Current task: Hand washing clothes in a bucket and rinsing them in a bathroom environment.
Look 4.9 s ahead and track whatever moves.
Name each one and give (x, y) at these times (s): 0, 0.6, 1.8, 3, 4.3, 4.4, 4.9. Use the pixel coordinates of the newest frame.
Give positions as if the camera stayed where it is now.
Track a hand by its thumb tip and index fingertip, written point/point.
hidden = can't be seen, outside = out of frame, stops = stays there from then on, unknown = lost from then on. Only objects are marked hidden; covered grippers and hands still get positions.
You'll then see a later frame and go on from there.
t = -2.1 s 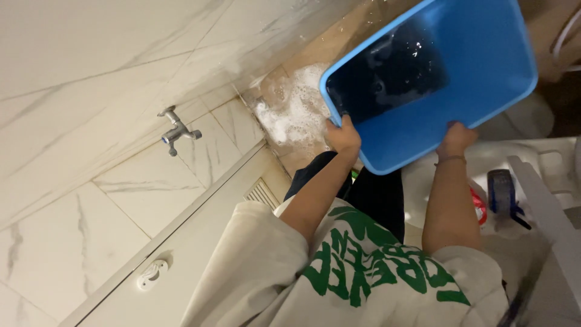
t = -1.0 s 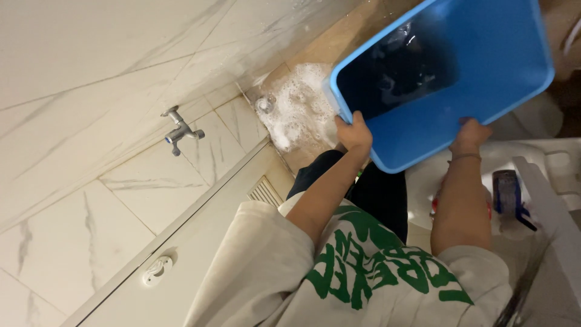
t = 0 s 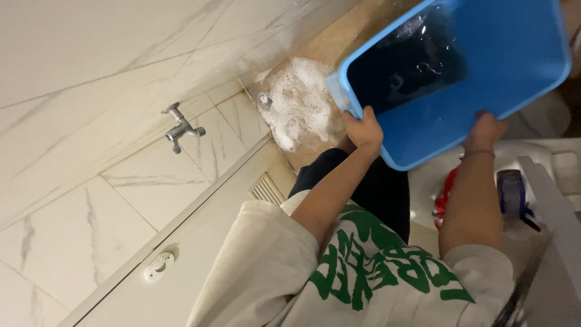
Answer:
blue plastic bucket: (449, 73) (457, 72) (494, 23) (504, 14) (502, 17) (501, 17) (468, 34)
left hand: (367, 106)/(349, 106) (374, 105)/(357, 108) (467, 37)/(437, 45) outside outside outside/(557, 0) (471, 41)/(450, 42)
right hand: (481, 113)/(486, 105) (489, 113)/(492, 109) (524, 77)/(530, 74) outside outside outside (533, 75)/(522, 71)

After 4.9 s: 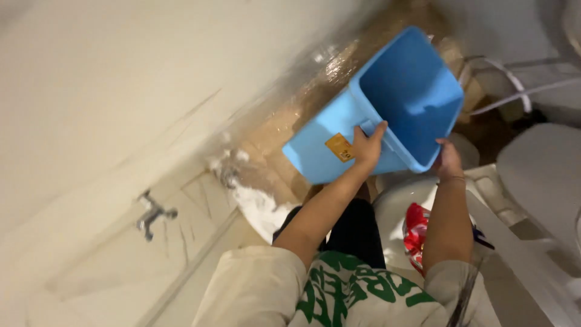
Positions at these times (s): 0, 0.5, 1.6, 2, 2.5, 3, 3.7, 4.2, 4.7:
blue plastic bucket: (381, 114) (353, 132) (350, 128) (351, 127) (352, 127) stops
left hand: (383, 121)/(370, 122) (337, 153)/(327, 155) (341, 152)/(328, 157) (338, 153)/(326, 156) (339, 152)/(326, 154) (342, 152)/(329, 155) (345, 152)/(332, 155) (344, 152)/(331, 156) (349, 153)/(335, 156)
right hand: (437, 135)/(428, 133) (397, 146)/(394, 144) (398, 149)/(395, 146) (403, 150)/(399, 144) (405, 150)/(400, 145) (403, 153)/(402, 146) (405, 155)/(404, 150) stops

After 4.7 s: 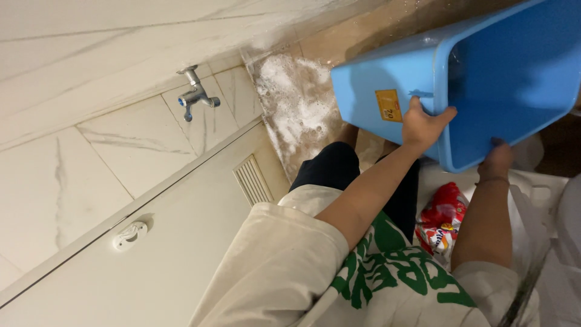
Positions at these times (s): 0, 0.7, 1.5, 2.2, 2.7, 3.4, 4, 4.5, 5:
blue plastic bucket: (465, 83) (465, 82) (466, 81) (491, 93) (531, 90) (572, 77) (544, 78) (530, 73) (542, 77)
left hand: (455, 110)/(430, 107) (458, 109)/(433, 104) (467, 104)/(441, 103) (491, 108)/(458, 103) (522, 99)/(498, 94) outside outside/(579, 66) (580, 70)/(573, 72) (458, 67)/(457, 63)
right hand: (496, 137)/(495, 131) (498, 135)/(496, 131) (507, 131)/(511, 124) (468, 135)/(484, 127) (502, 123)/(530, 133) outside outside outside outside

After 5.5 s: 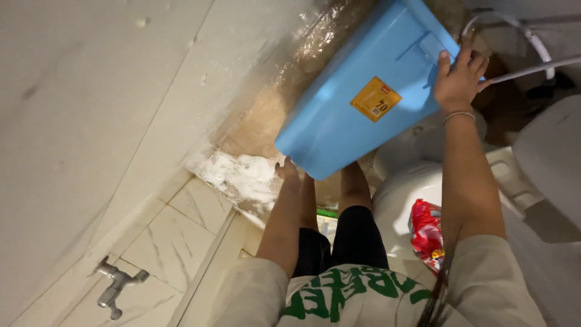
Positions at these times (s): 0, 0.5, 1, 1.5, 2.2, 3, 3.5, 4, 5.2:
blue plastic bucket: (372, 89) (363, 91) (362, 90) (367, 89) (381, 84) (347, 131) (338, 136) (383, 120) (382, 96)
left hand: (289, 154)/(277, 161) (289, 158)/(298, 157) (283, 159)/(296, 159) (285, 168)/(297, 169) (279, 177)/(292, 178) (255, 213)/(272, 213) (239, 192)/(258, 188) (294, 166)/(291, 158) (287, 138)/(313, 131)
right hand: (442, 53)/(467, 39) (435, 56)/(461, 45) (434, 59)/(458, 47) (440, 51)/(463, 44) (469, 23)/(486, 21) (426, 72)/(443, 67) (370, 149)/(400, 135) (348, 191)/(370, 185) (318, 167)/(316, 161)

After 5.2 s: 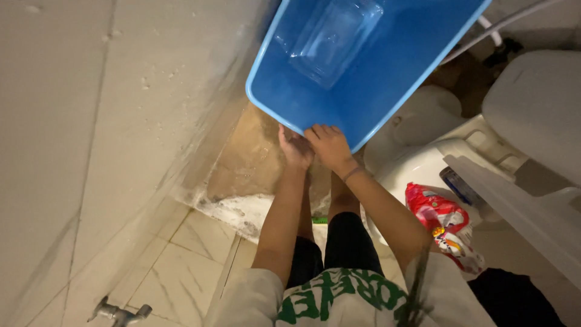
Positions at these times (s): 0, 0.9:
blue plastic bucket: (354, 55) (390, 47)
left hand: (279, 125)/(302, 117) (295, 119)/(300, 110)
right hand: (312, 142)/(309, 136) (407, 98)/(422, 83)

